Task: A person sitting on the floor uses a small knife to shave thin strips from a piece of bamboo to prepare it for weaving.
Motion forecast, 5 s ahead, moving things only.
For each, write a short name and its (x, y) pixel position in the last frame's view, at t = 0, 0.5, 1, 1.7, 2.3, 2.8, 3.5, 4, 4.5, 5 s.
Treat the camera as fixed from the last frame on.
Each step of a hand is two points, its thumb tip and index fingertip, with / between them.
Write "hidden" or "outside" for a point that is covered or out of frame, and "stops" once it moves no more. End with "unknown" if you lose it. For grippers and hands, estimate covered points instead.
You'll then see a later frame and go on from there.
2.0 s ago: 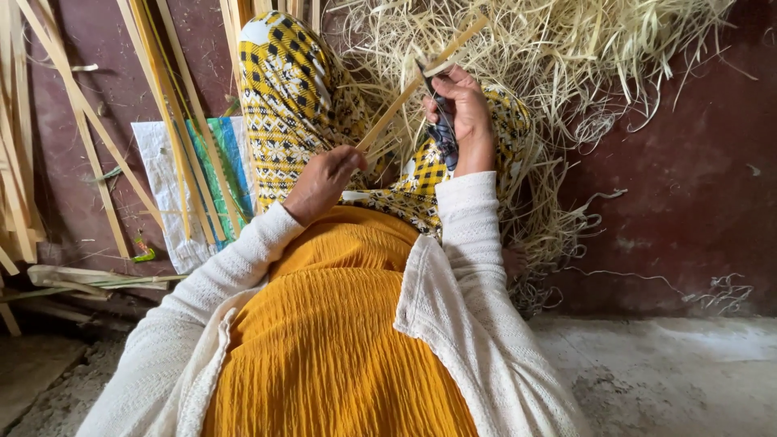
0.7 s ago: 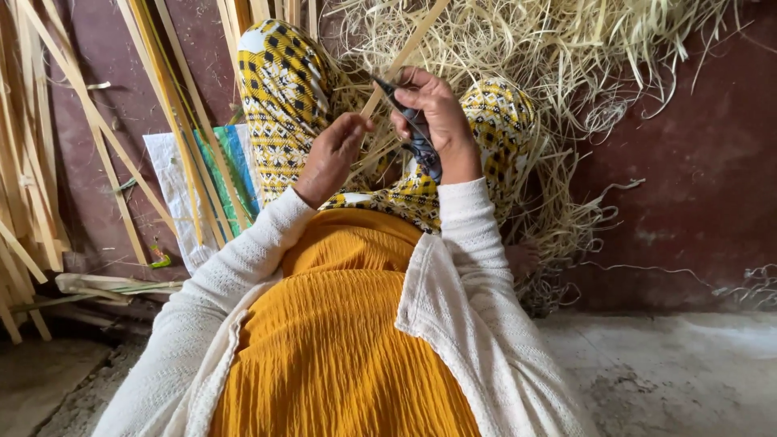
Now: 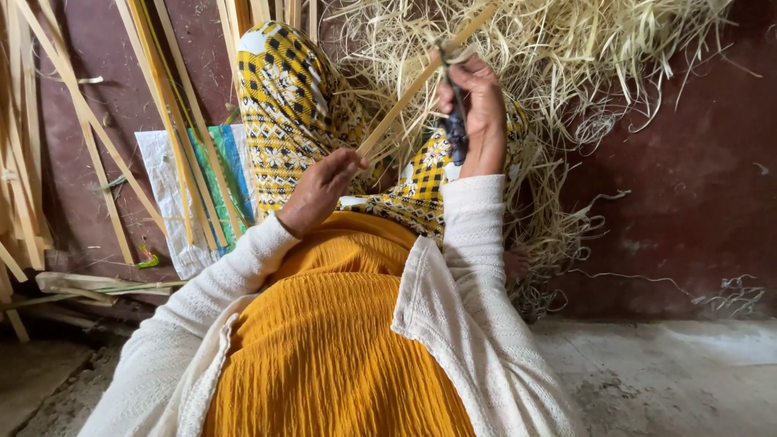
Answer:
small knife with dark wrapped handle: (453, 112) (483, 121) (391, 119) (403, 121) (403, 118) (402, 116) (396, 93) (364, 119) (388, 128) (381, 117)
thin flat bamboo strip: (403, 101) (330, 147) (395, 67) (158, 151) stops
thin flat bamboo strip: hidden hidden hidden hidden hidden hidden (227, 81) (249, 71) (361, 92) (361, 79)
left hand: (355, 165)/(368, 168) (309, 169)/(320, 161) (351, 116)/(343, 129) (184, 152)/(186, 146) (231, 117)/(215, 105) (206, 79)/(207, 84) (238, 105)/(235, 94) (245, 115)/(248, 112) (335, 171)/(335, 129) (315, 113)/(324, 111)
right hand: (454, 64)/(449, 48) (499, 71)/(492, 43) (378, 75)/(380, 64) (390, 70)/(387, 65) (385, 72)/(385, 70) (389, 72)/(387, 67) (383, 46)/(378, 40) (345, 84)/(332, 56) (378, 92)/(371, 90) (375, 78)/(365, 64)

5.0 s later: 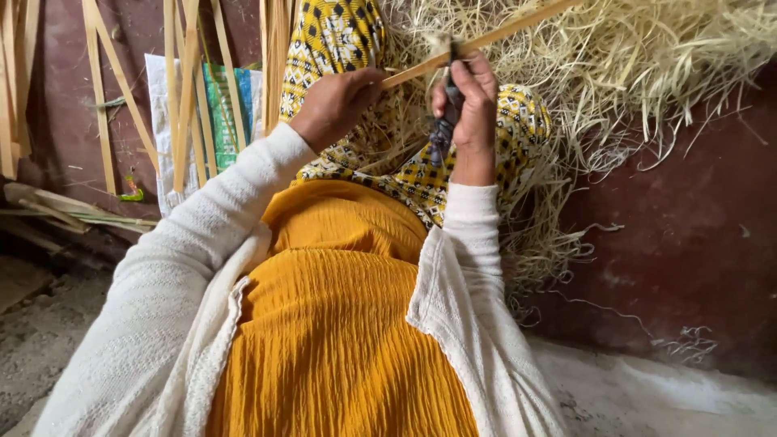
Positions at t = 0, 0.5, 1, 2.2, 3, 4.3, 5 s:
small knife with dark wrapped handle: (449, 106) (432, 111) (420, 123) (439, 115) (487, 107) (419, 127) (438, 118)
thin flat bamboo strip: (437, 61) (439, 45) (414, 63) (405, 77) (358, 131) (397, 79) (389, 91)
left hand: (377, 84)/(385, 84) (400, 82)/(409, 90) (405, 87)/(409, 98) (396, 95)/(379, 108) (342, 143)/(317, 172) (401, 92)/(392, 105) (384, 103)/(360, 132)
right hand: (455, 63)/(450, 46) (437, 66)/(431, 61) (412, 86)/(412, 46) (435, 76)/(440, 65) (502, 60)/(499, 49) (408, 90)/(403, 67) (433, 77)/(433, 63)

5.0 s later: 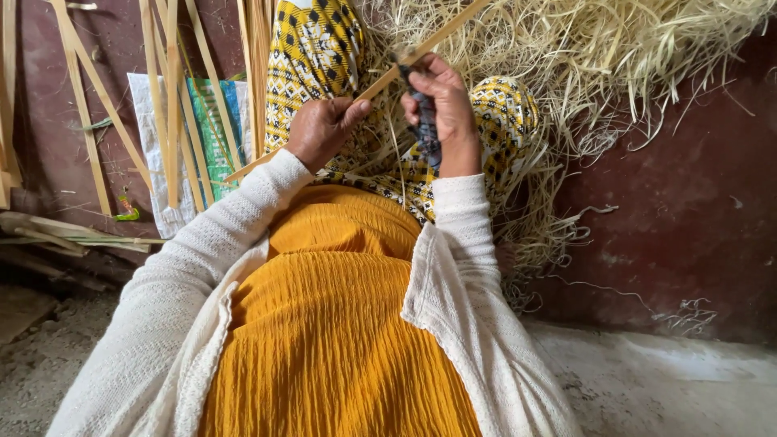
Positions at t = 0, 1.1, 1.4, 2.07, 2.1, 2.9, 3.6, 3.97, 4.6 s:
small knife with dark wrapped handle: (422, 115) (448, 113) (401, 127) (444, 109) (447, 110) (491, 116) (405, 128) (411, 124) (418, 104)
thin flat bamboo strip: (370, 92) (352, 93) (379, 84) (376, 102) (376, 102) (337, 95) (384, 78) (391, 72) (397, 53)
left hand: (366, 105)/(346, 136) (344, 107)/(340, 122) (370, 95)/(367, 102) (359, 124)/(354, 130) (359, 125)/(356, 128) (332, 116)/(331, 115) (379, 100)/(380, 108) (388, 91)/(388, 101) (395, 68)/(378, 100)
right hand: (413, 74)/(412, 61) (443, 69)/(447, 26) (387, 98)/(382, 79) (437, 72)/(436, 54) (441, 71)/(439, 55) (505, 72)/(510, 43) (394, 99)/(390, 67) (400, 91)/(399, 69) (410, 66)/(408, 52)

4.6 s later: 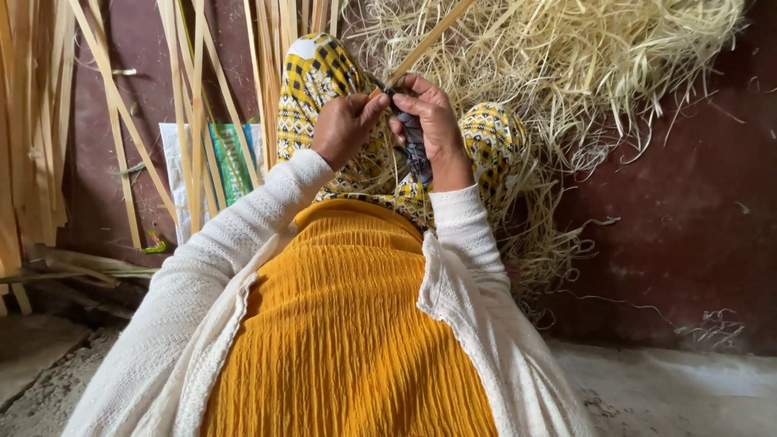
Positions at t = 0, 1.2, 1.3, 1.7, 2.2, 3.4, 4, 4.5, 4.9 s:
small knife with dark wrapped handle: (408, 129) (451, 99) (463, 92) (467, 106) (398, 150) (446, 119) (435, 136) (396, 150) (411, 143)
thin flat bamboo strip: (386, 87) (348, 137) (339, 146) (333, 131) (385, 104) (363, 130) (354, 118) (374, 107) (378, 116)
left hand: (385, 100)/(373, 129) (338, 154)/(332, 182) (335, 160)/(317, 189) (326, 148)/(315, 177) (368, 121)/(356, 143) (340, 154)/(326, 174) (342, 126)/(350, 143) (360, 118)/(370, 125) (359, 128)/(368, 147)
right hand: (398, 96)/(395, 85) (450, 54)/(444, 37) (463, 54)/(458, 39) (464, 70)/(461, 43) (380, 120)/(378, 107) (440, 88)/(437, 68) (427, 95)/(423, 72) (379, 123)/(378, 116) (397, 116)/(398, 107)

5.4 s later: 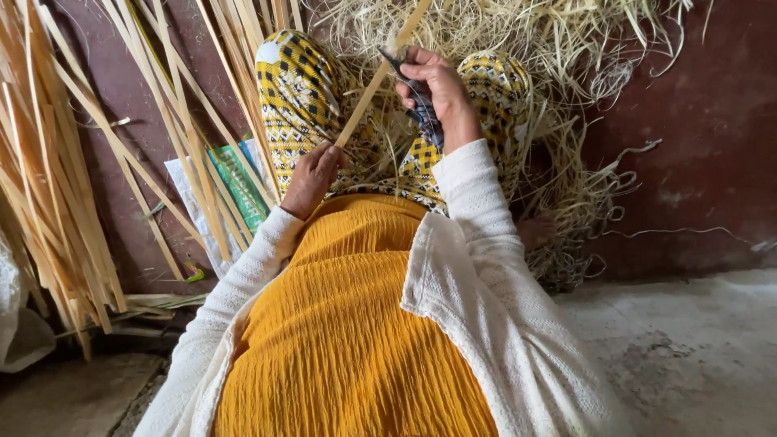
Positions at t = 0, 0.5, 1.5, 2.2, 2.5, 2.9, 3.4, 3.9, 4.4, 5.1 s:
small knife with dark wrapped handle: (420, 100) (438, 86) (392, 127) (495, 72) (402, 127) (390, 147) (394, 138) (402, 123) (434, 102) (478, 79)
thin flat bamboo strip: (348, 130) (340, 156) (350, 116) (335, 182) (351, 134) (361, 115) (359, 121) (355, 134) (360, 146) (350, 163)
left hand: (334, 148)/(343, 169) (328, 171)/(335, 191) (338, 136)/(348, 157) (321, 192)/(337, 209) (339, 147)/(358, 169) (341, 140)/(358, 161) (337, 144)/(353, 166) (340, 146)/(350, 175) (343, 154)/(353, 183) (343, 159)/(354, 192)
right hand: (402, 67)/(400, 59) (424, 50)/(421, 41) (369, 103)/(362, 91) (491, 23)/(487, 10) (377, 101)/(372, 86) (366, 129)/(366, 118) (370, 121)/(368, 110) (382, 103)/(375, 92) (420, 72)/(412, 62) (471, 36)/(464, 18)

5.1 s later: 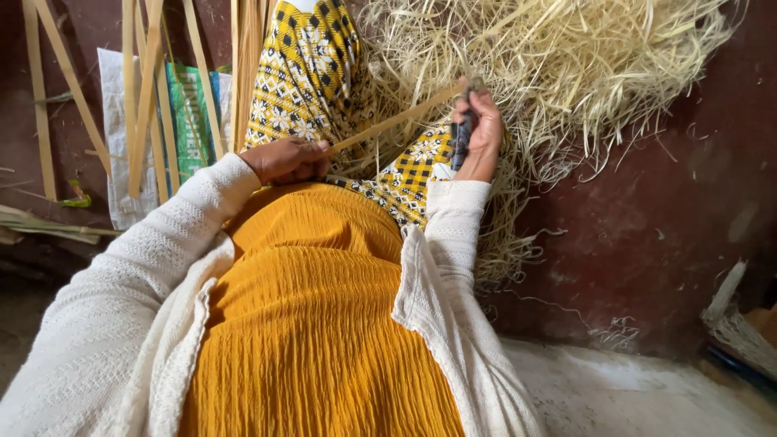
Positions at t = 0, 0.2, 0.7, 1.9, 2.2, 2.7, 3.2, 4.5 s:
small knife with dark wrapped handle: (464, 126) (501, 120) (420, 103) (395, 94) (410, 92) (440, 86) (436, 105) (405, 119)
thin flat bamboo strip: (330, 149) (291, 151) outside outside (356, 34) (391, 66) (393, 78) (415, 63)
left hand: (325, 143)/(322, 179) (281, 151)/(285, 164) outside outside (356, 23)/(357, 25) (351, 114)/(362, 76) (382, 87)/(392, 74) (413, 88)/(401, 94)
right hand: (474, 90)/(473, 71) (519, 87)/(531, 81) (421, 65)/(419, 53) (404, 49)/(404, 38) (423, 51)/(426, 41) (452, 47)/(451, 24) (443, 68)/(446, 54) (408, 78)/(428, 52)

